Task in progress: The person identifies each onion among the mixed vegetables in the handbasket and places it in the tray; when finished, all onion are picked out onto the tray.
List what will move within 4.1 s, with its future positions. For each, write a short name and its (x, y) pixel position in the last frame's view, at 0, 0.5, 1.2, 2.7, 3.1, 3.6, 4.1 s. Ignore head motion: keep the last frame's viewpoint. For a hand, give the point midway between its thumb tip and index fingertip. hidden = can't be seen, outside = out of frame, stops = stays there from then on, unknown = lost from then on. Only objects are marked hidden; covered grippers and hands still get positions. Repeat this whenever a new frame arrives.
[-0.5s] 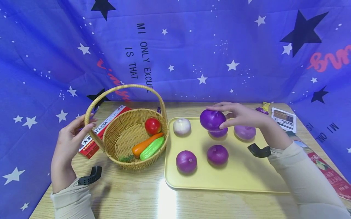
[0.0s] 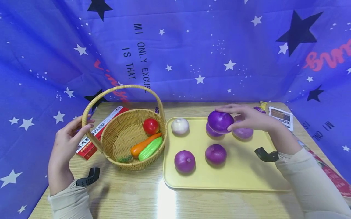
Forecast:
dark purple onion: (220, 122) (228, 125) (238, 129) (251, 154) (252, 159) stops
right hand: (226, 119) (233, 122) (244, 127) (254, 150) (256, 155) (256, 155) (258, 153)

